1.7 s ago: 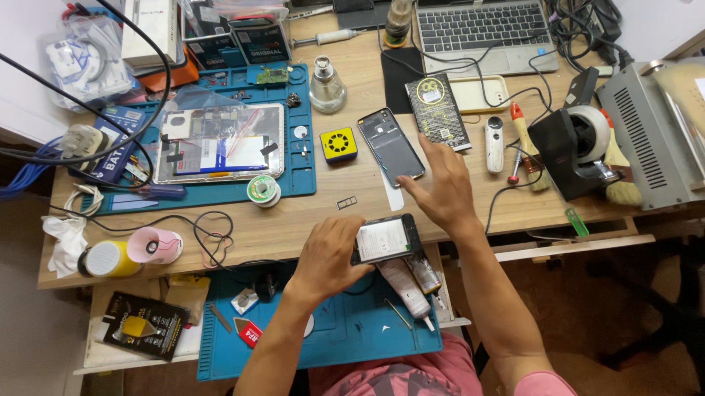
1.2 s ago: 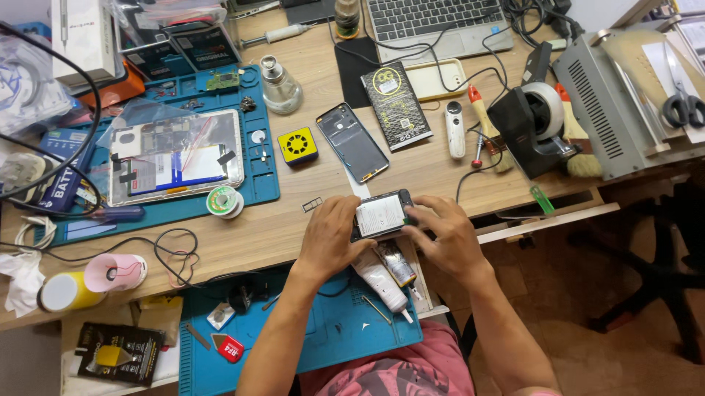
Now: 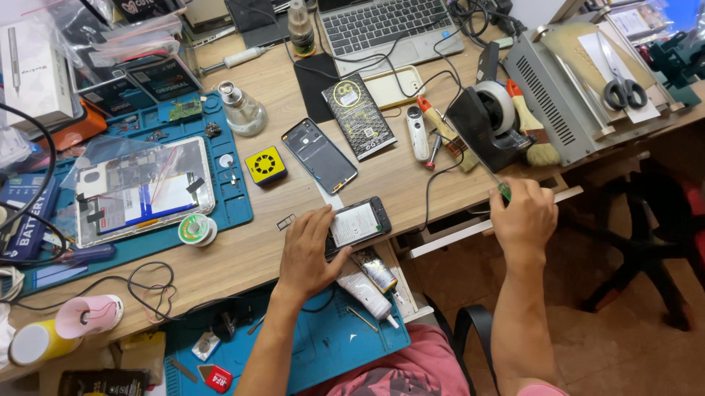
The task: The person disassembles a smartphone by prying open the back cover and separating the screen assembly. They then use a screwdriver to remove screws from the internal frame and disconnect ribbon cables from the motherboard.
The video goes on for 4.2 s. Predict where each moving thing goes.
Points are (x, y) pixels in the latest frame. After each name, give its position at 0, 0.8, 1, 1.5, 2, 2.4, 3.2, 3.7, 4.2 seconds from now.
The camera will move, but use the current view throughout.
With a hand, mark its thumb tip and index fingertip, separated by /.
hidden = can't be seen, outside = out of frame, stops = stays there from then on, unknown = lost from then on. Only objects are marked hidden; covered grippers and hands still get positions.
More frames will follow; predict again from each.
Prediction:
long green-handled screwdriver: (506, 192) (540, 193) (536, 192) (520, 175) (519, 151) (555, 188) (438, 230) (371, 165) (379, 179)
gray precision screwdriver with red cap: (434, 152) (434, 152) (434, 152) (434, 152) (434, 152) (423, 100) (356, 228) (318, 301) (331, 255)
paintbrush with orange-tipped handle and copper band: (446, 134) (446, 134) (446, 134) (456, 146) stops
left hand: (350, 249)/(334, 214) (465, 225)/(455, 201) (482, 216)/(485, 173) (491, 198)/(474, 160) (487, 201)/(469, 163) (431, 126)/(412, 109) (294, 202)/(306, 198) (291, 233)/(298, 236) (301, 230)/(304, 231)
right hand: (495, 193)/(505, 183) (536, 185)/(537, 174) (532, 182)/(533, 173) (516, 165)/(518, 155) (514, 137)/(517, 128) (542, 170)/(549, 164) (431, 228)/(422, 214) (365, 171)/(364, 156) (338, 267)/(332, 251)

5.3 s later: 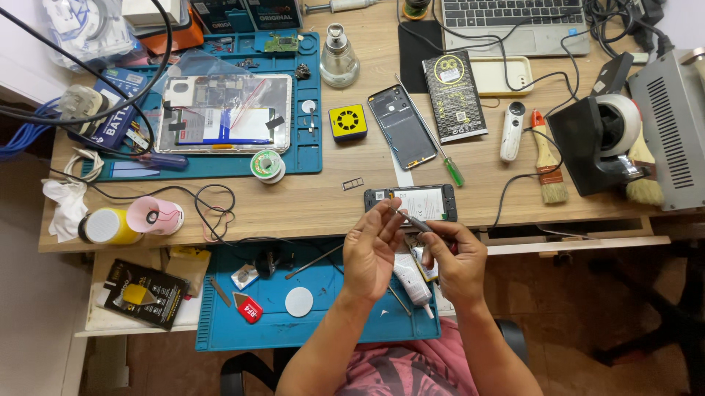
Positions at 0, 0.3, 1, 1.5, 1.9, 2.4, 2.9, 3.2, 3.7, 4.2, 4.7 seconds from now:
gray precision screwdriver with red cap: (419, 224) (442, 205) (409, 187) (395, 188) (385, 188) (395, 186) (395, 186) (393, 187) (384, 187) (386, 185) (391, 181)
left hand: (377, 214)/(386, 202) (376, 222)/(364, 198) (389, 228)/(378, 198) stops
right hand: (428, 235)/(429, 224) (448, 216)/(456, 207) (404, 182)/(407, 182) (397, 185)/(399, 187) (386, 181)/(381, 181) (399, 183)/(403, 184) (399, 181)/(403, 182) (399, 181)/(403, 181) (385, 185)/(380, 181) (386, 179)/(370, 161) (396, 184)/(381, 168)

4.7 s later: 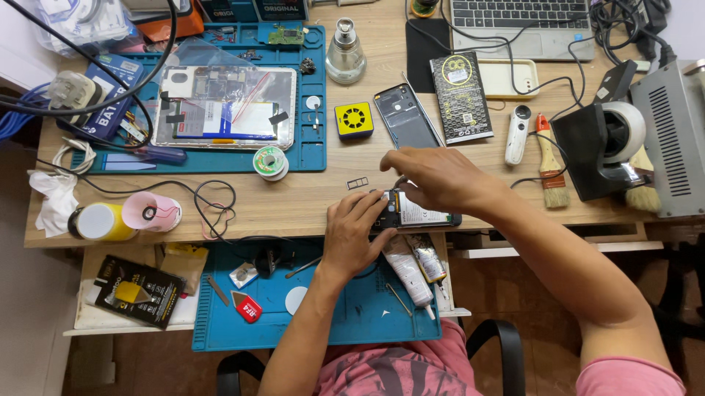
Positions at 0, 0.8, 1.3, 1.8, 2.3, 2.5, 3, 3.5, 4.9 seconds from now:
gray precision screwdriver with red cap: (399, 181) (402, 183) (404, 179) (403, 186) (397, 184) (397, 182) (391, 184) (376, 190) (383, 183)
left hand: (395, 230)/(386, 200) (396, 229)/(387, 200) (397, 230)/(386, 200) (386, 214)/(375, 190) (379, 210)/(376, 213) stops
right hand: (406, 185)/(392, 169) (403, 184)/(395, 166) (403, 187)/(399, 170) (410, 189)/(412, 180) (401, 184)/(403, 180) (396, 185)/(398, 181) (392, 184)/(394, 183) (377, 182)/(365, 173) (385, 183)/(375, 167)

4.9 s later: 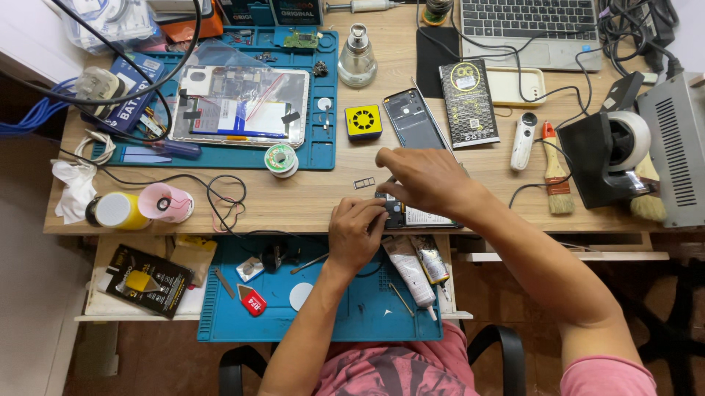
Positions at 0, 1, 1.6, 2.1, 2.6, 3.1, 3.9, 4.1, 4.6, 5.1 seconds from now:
gray precision screwdriver with red cap: (390, 181) (398, 185) (460, 169) (495, 157) (448, 198) (422, 195) (406, 191) (410, 195) (414, 198) (396, 199)
left hand: (387, 211)/(386, 211) (388, 212)/(387, 212) (409, 174)/(410, 169) (422, 141)/(427, 135) (394, 175)/(395, 169) (398, 228)/(390, 192) stops
right hand: (392, 181)/(382, 166) (398, 185)/(394, 175) (455, 172)/(456, 162) (493, 158)/(499, 151) (442, 195)/(444, 193) (425, 194)/(425, 191) (409, 195)/(408, 192) (412, 197)/(414, 196) (413, 197)/(415, 198) (407, 201)/(398, 198)

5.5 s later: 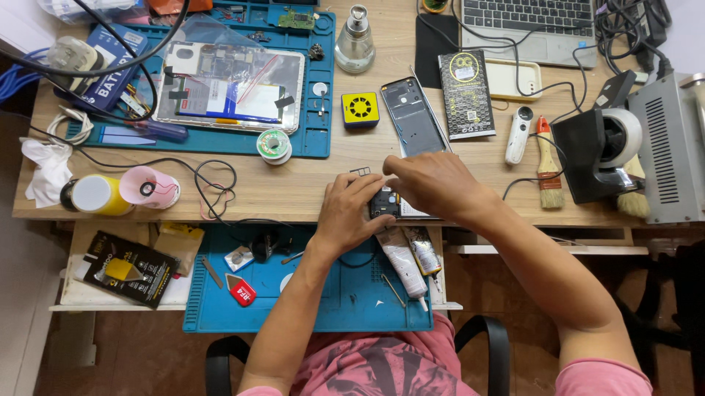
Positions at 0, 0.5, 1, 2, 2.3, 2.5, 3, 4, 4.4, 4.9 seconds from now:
gray precision screwdriver with red cap: (390, 179) (397, 180) (403, 185) (408, 183) (411, 187) (412, 184) (408, 189) (388, 195) hidden hidden
left hand: (393, 220)/(385, 182) (394, 220)/(385, 182) (393, 221)/(386, 182) (392, 221)/(386, 183) (393, 220)/(385, 182) (392, 210)/(384, 181) (370, 188)/(369, 186) (376, 193)/(376, 192) (373, 185)/(375, 184) (411, 132)/(413, 129)
right hand: (398, 185)/(385, 167) (401, 185)/(392, 172) (404, 187)/(397, 175) (405, 192)/(405, 175) (409, 191)/(410, 180) (416, 188)/(415, 180) (407, 190)/(407, 187) (398, 196)/(396, 199) (388, 202)/(386, 188) (390, 199)/(396, 201)

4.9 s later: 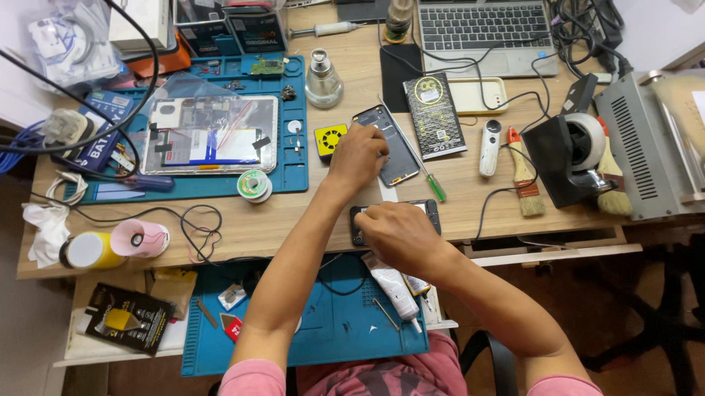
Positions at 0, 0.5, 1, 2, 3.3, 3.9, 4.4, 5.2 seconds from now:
opened black smartphone with white battery: (397, 220) (397, 220) (374, 232) (374, 230) (381, 229) (392, 225) (392, 226) (392, 233)
gray precision screwdriver with red cap: hidden hidden (360, 223) (365, 220) (373, 225) (379, 210) (373, 213) (349, 212)
left hand: (384, 158)/(385, 155) (349, 185)/(358, 178) (348, 233)/(352, 221) (340, 226)/(348, 218) (342, 227)/(348, 218) (344, 227)/(346, 227) stops
right hand: (365, 228)/(370, 229) (370, 230)/(363, 219) (367, 220)/(358, 209) (367, 225)/(362, 215) (374, 230)/(373, 219) (379, 214)/(377, 209) (371, 212)/(371, 208) (350, 211)/(335, 196)

